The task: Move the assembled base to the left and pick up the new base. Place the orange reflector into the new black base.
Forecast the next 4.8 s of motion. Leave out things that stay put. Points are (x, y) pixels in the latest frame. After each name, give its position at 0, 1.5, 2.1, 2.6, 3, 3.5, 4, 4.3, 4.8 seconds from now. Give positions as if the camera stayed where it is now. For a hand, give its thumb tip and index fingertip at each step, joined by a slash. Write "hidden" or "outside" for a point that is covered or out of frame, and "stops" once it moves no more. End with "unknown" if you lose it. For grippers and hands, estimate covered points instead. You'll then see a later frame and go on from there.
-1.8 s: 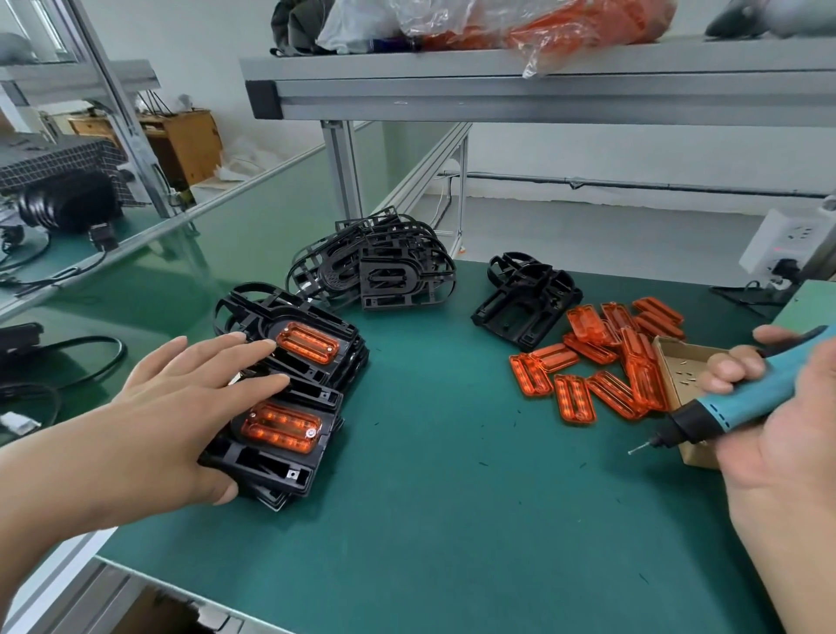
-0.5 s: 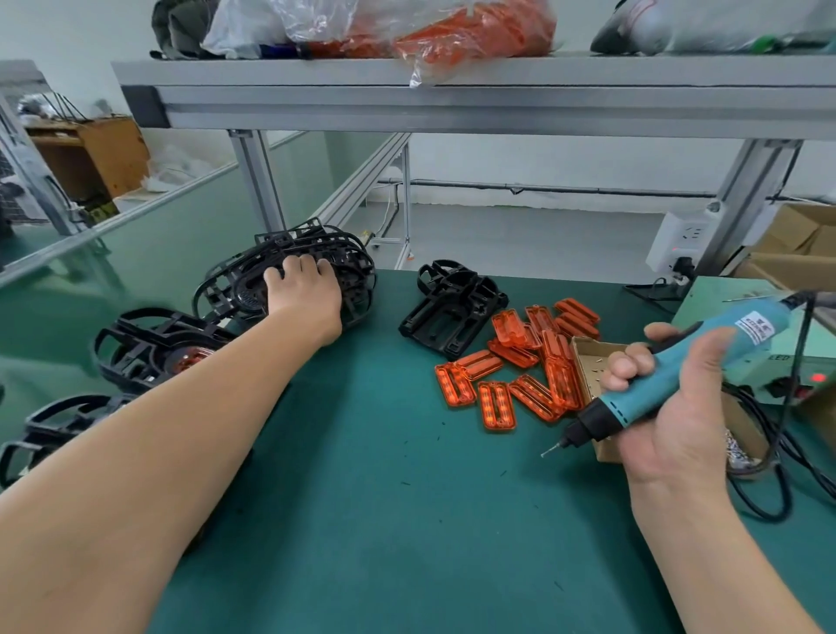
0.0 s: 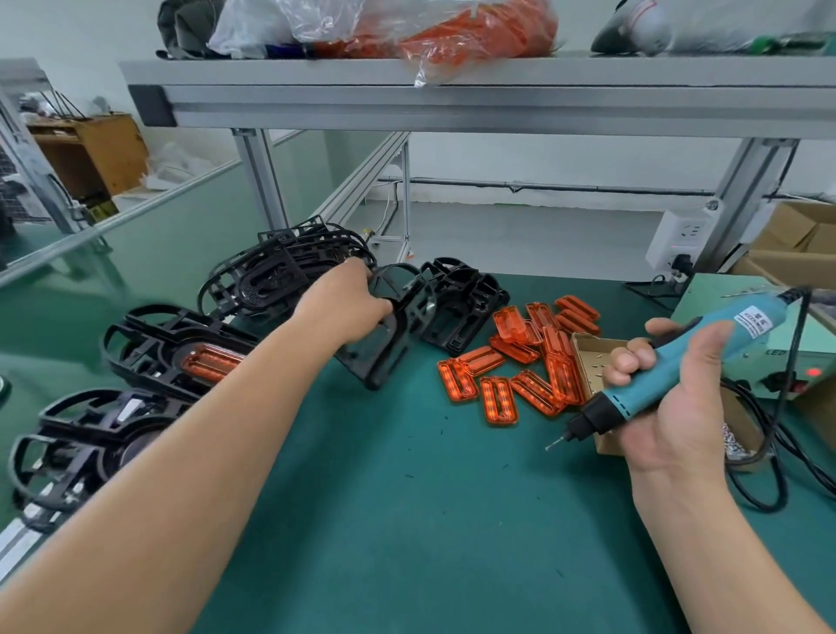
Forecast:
teal electric screwdriver: (679, 363) (708, 368) (702, 369) (695, 366) (658, 367) (666, 364) (677, 364) stops
black plastic base: (385, 324) (493, 540) (485, 584) (485, 584) (485, 584) (493, 585) (486, 508) (491, 514) (491, 514)
orange reflector: (498, 400) (498, 400) (498, 400) (494, 406) (491, 433) (497, 489) (503, 438) (507, 409) (528, 440)
left hand: (382, 301)/(363, 281) (516, 596)/(506, 436) (519, 392)/(500, 352) (505, 399)/(504, 376) (508, 419)/(524, 410) (518, 544)/(529, 508) (500, 419)/(512, 394) (487, 394)/(506, 370) (503, 454)/(516, 414)
right hand: (722, 319)/(651, 329) (763, 322)/(689, 331) (746, 325)/(675, 331) (737, 327)/(668, 332) (704, 323)/(620, 332) (717, 324)/(637, 331) (723, 325)/(647, 331) (728, 324)/(654, 331) (720, 322)/(646, 331)

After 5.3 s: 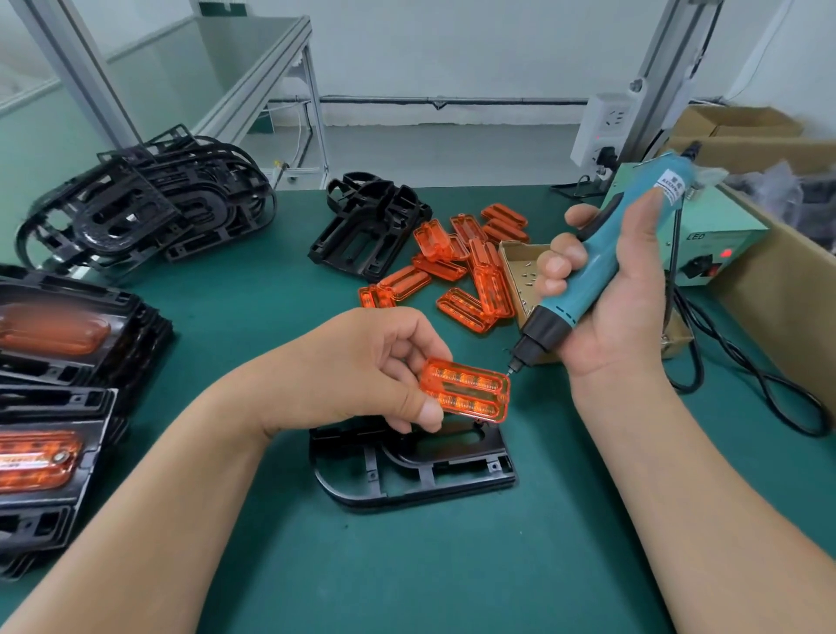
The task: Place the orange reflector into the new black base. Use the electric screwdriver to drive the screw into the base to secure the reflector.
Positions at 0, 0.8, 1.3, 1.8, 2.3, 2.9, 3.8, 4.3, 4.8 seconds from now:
teal electric screwdriver: (604, 256) (608, 256) (609, 256) (606, 257) (525, 291) (470, 357) (623, 277) (672, 266) (662, 264)
orange reflector: (465, 390) (433, 381) (451, 404) (466, 425) (455, 424) (451, 428) (452, 436) stops
left hand: (440, 419)/(445, 368) (435, 359)/(454, 318) (465, 378)/(461, 387) (486, 392)/(468, 388) (438, 416)/(426, 376) (433, 420)/(429, 360) (446, 388)/(434, 370) (563, 305)/(550, 302) (548, 305)/(556, 312)
right hand: (647, 200)/(570, 221) (653, 200)/(579, 221) (650, 200)/(579, 221) (643, 198)/(572, 222) (477, 298)/(489, 289) (458, 406)/(468, 371) (610, 219)/(576, 248) (678, 207)/(635, 229) (659, 209)/(622, 227)

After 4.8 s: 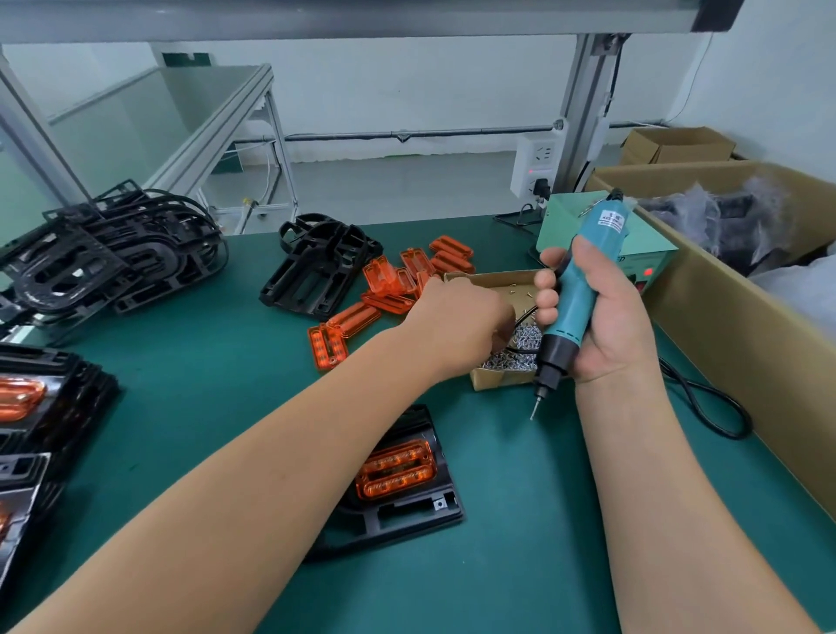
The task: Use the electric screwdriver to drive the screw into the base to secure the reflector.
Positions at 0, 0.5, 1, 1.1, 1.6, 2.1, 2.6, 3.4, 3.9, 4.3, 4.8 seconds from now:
teal electric screwdriver: (580, 290) (575, 289) (544, 290) (529, 287) (536, 286) (535, 285) (534, 285) (533, 287) (531, 287) (528, 286) (531, 307)
small silver screw: hidden hidden (363, 350) (369, 356) (396, 388) (403, 389) (402, 387) (407, 382) (406, 381) (408, 383) (433, 405)
left hand: (488, 332)/(497, 338) (504, 327)/(499, 330) (364, 327)/(371, 326) (364, 358)/(372, 356) (380, 392)/(392, 380) (385, 392)/(396, 381) (391, 393)/(395, 381) (392, 387)/(400, 373) (390, 390)/(393, 380) (385, 391)/(391, 377) (414, 413)/(423, 393)
right hand: (571, 241)/(542, 258) (564, 243)/(539, 258) (550, 235)/(518, 253) (536, 239)/(501, 257) (542, 238)/(514, 253) (531, 240)/(505, 255) (533, 240)/(504, 256) (530, 243)/(510, 259) (531, 245)/(503, 261) (516, 247)/(500, 262) (526, 261)/(505, 280)

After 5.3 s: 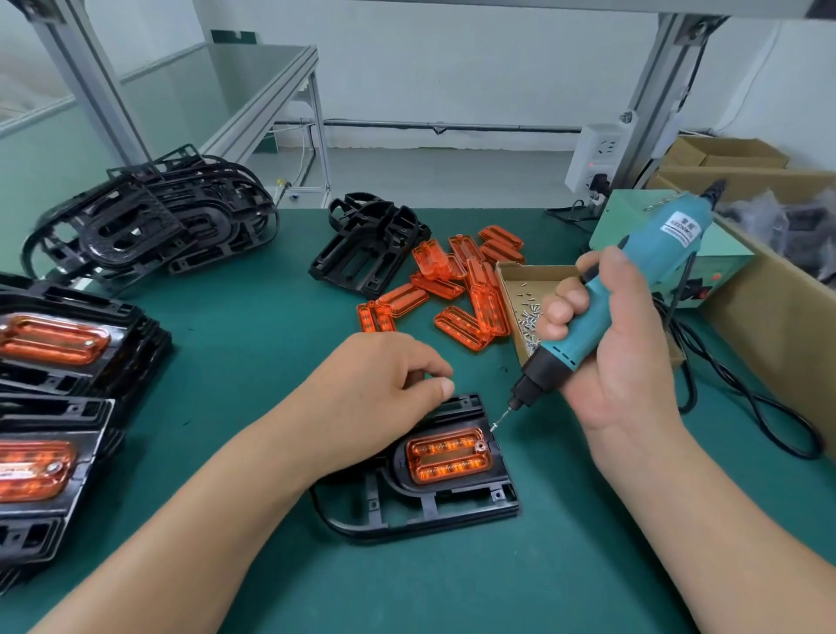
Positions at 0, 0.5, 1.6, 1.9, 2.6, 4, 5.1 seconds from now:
teal electric screwdriver: (614, 295) (600, 291) (574, 279) (614, 271) (609, 290) (649, 270) (627, 286)
small silver screw: (494, 427) (482, 445) stops
left hand: (451, 381)/(452, 373) (459, 436)/(450, 392) (460, 430)/(448, 404) (462, 430)/(449, 405) (429, 354)/(442, 346) (474, 392)/(486, 385) (476, 394)/(484, 359)
right hand: (597, 255)/(580, 273) (561, 265)/(553, 282) (508, 306)/(470, 291) (589, 267)/(520, 253) (633, 242)/(572, 255) (672, 226)/(615, 236) (664, 245)/(599, 252)

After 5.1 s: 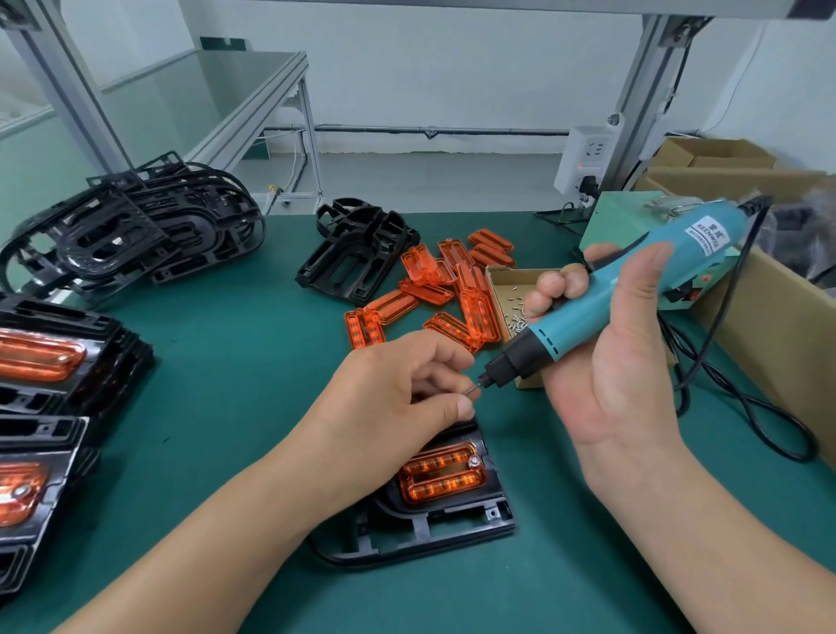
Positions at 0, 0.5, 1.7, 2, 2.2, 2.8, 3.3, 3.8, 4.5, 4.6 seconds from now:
teal electric screwdriver: (617, 290) (617, 289) (541, 310) (534, 311) (529, 306) (457, 296) (452, 296) (552, 262) (533, 326) (527, 323)
black plastic base: (414, 497) (414, 497) (414, 497) (414, 497) (414, 497) (414, 497) (414, 497) (414, 497) (413, 488) (409, 480)
small silver screw: (462, 396) (462, 400) (413, 469) (411, 473) (409, 475) (405, 476) (408, 476) (408, 478) hidden hidden
left hand: (466, 403)/(473, 367) (455, 407)/(474, 358) (398, 446)/(411, 425) (400, 447)/(413, 425) (404, 450)/(404, 438) (408, 459)/(411, 448) (405, 462)/(405, 442) (409, 458)/(408, 422) (436, 562)/(443, 424) (430, 539)/(432, 431)
right hand: (652, 248)/(587, 256) (652, 248)/(589, 257) (520, 297)/(477, 298) (508, 312)/(463, 304) (473, 333)/(437, 317) (386, 345)/(362, 323) (372, 342)/(366, 332) (520, 279)/(434, 261) (517, 267)/(493, 300) (512, 270)/(493, 298)

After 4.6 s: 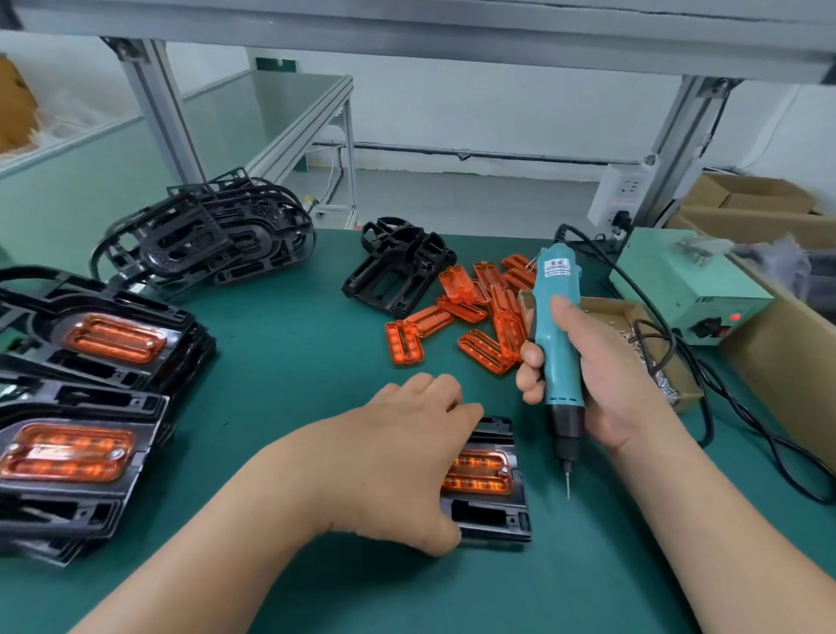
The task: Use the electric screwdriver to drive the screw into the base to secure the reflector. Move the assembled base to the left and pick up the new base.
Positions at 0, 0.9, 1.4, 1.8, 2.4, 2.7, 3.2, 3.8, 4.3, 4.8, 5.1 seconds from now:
teal electric screwdriver: (559, 346) (530, 368) (531, 366) (529, 365) (531, 366) (530, 369) (532, 353) (526, 345) stops
black plastic base: (438, 484) (35, 446) (45, 451) (72, 457) stops
orange reflector: (472, 472) (40, 434) (52, 437) (70, 444) stops
black plastic base: (163, 242) (163, 242) (163, 242) (163, 242) (163, 242) (177, 243) (183, 247) (179, 256) stops
small silver screw: (504, 472) (84, 430) (93, 441) (94, 442) hidden hidden hidden hidden hidden hidden hidden
left hand: (461, 535)/(465, 438) outside/(66, 349) outside/(78, 395) outside/(86, 385) (201, 307)/(196, 264) (232, 195)/(180, 177) (244, 207)/(185, 213) (245, 217)/(188, 204) (247, 217)/(212, 220) (245, 221)/(219, 227) (247, 230)/(212, 234)
right hand: (548, 296)/(528, 321) (508, 323)/(493, 336) (509, 325)/(494, 333) (509, 325)/(493, 336) (512, 328)/(492, 332) (504, 327)/(490, 337) (510, 322)/(498, 340) (511, 318)/(492, 341) (506, 318)/(492, 339) (506, 311)/(494, 333) (496, 310)/(488, 340)

